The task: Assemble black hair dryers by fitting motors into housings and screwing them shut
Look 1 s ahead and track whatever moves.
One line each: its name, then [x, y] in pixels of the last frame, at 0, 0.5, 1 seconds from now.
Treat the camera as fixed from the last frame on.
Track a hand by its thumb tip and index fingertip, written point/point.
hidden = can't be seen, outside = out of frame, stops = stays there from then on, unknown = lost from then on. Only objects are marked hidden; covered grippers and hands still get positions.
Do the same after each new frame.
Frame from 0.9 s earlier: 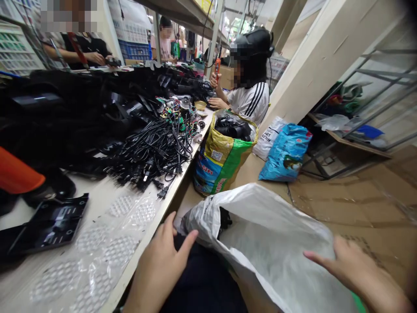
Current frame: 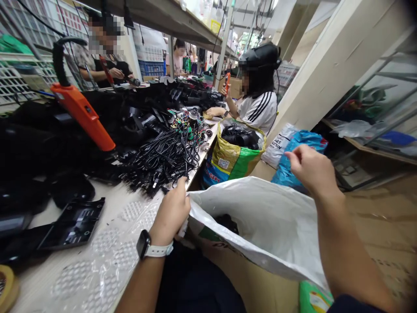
large white woven sack: [264, 230] [260, 229] [249, 234]
left hand: [185, 194]/[187, 179] [207, 236]/[198, 206] [181, 210]/[180, 193]
right hand: [280, 156]/[284, 155] [251, 169]/[255, 169] [254, 170]/[257, 170]

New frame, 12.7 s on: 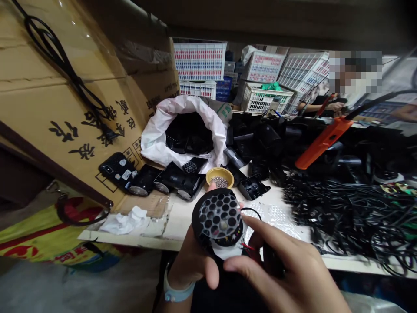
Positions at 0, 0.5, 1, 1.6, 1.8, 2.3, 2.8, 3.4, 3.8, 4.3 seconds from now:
black plastic housing half: hidden hidden [210, 226] [201, 205] [204, 209] [205, 224] [207, 233] [210, 230] [192, 227] [175, 217]
motor assembly with circuit board and power cord: [227, 245] [221, 262] [220, 242] [202, 207] [204, 206] [206, 219] [209, 233] [211, 237] [196, 237] [183, 229]
clear honeycomb disc: hidden hidden [213, 208] [190, 178] [195, 178] [204, 192] [208, 202] [209, 205] [185, 199] [163, 192]
right hand: [232, 261]/[235, 219] [215, 284]/[230, 226] [233, 258]/[233, 218] [219, 260]/[225, 228] [219, 261]/[218, 239] [244, 243]/[245, 238] [234, 261]/[211, 263] [239, 270]/[210, 254] [231, 277]/[229, 271] [241, 270]/[236, 257]

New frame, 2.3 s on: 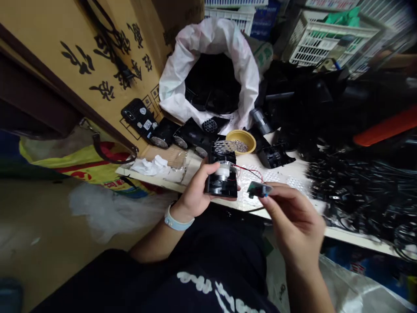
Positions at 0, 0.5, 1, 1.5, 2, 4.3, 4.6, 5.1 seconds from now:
black plastic housing half: [222, 177] [223, 184] [226, 183] [210, 177] [194, 165] [216, 205] [223, 205] [225, 206]
motor assembly with circuit board and power cord: [223, 172] [225, 185] [227, 189] [211, 186] [200, 177] [220, 220] [224, 205] [227, 212]
clear honeycomb disc: [224, 148] [227, 158] [228, 161] [205, 150] [183, 139] [215, 184] [222, 173] [227, 181]
left hand: [220, 163]/[233, 162] [217, 178]/[228, 170] [227, 205]/[227, 175] [216, 201]/[210, 169] [207, 187]/[191, 153] unknown
right hand: [260, 199]/[263, 195] [247, 211]/[225, 208] [249, 218]/[224, 201] [239, 221]/[238, 216] [250, 218]/[247, 208] [235, 219]/[243, 200] [238, 204]/[240, 205] [237, 218]/[237, 212]

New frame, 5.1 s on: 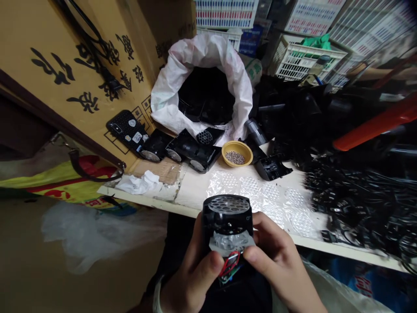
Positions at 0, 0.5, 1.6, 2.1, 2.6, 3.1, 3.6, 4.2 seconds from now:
black plastic housing half: [228, 237] [226, 236] [224, 226] [215, 218] [218, 215] [214, 208] [204, 201] [208, 204]
motor assembly with circuit board and power cord: [231, 245] [228, 236] [225, 226] [214, 217] [218, 218] [218, 210] [208, 204] [212, 206]
clear honeycomb disc: [228, 204] [226, 198] [223, 189] [210, 182] [208, 183] [207, 179] [192, 175] [198, 178]
left hand: [215, 251]/[223, 207] [215, 232]/[227, 207] [214, 221]/[227, 215] [219, 239]/[208, 197] [225, 233]/[202, 193] [223, 228]/[196, 190] [216, 219]/[186, 188] [217, 217]/[188, 189]
right hand: [244, 254]/[242, 240] [242, 238]/[242, 235] [242, 218]/[248, 227] [254, 254]/[253, 248] [266, 242]/[247, 225] [255, 228]/[238, 220] [253, 232]/[235, 218] [244, 225]/[226, 219]

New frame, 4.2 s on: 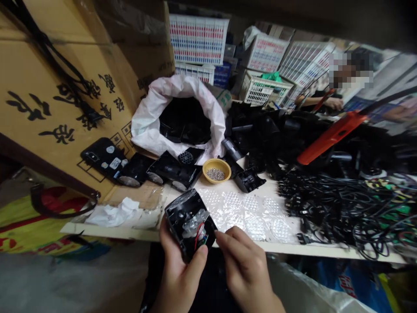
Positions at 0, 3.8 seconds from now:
black plastic housing half: [191, 225] [218, 218]
motor assembly with circuit board and power cord: [195, 226] [221, 213]
clear honeycomb disc: [180, 199] [213, 186]
left hand: [200, 237]/[171, 212] [217, 227]/[226, 208]
right hand: [225, 241]/[209, 238] [283, 229]/[253, 158]

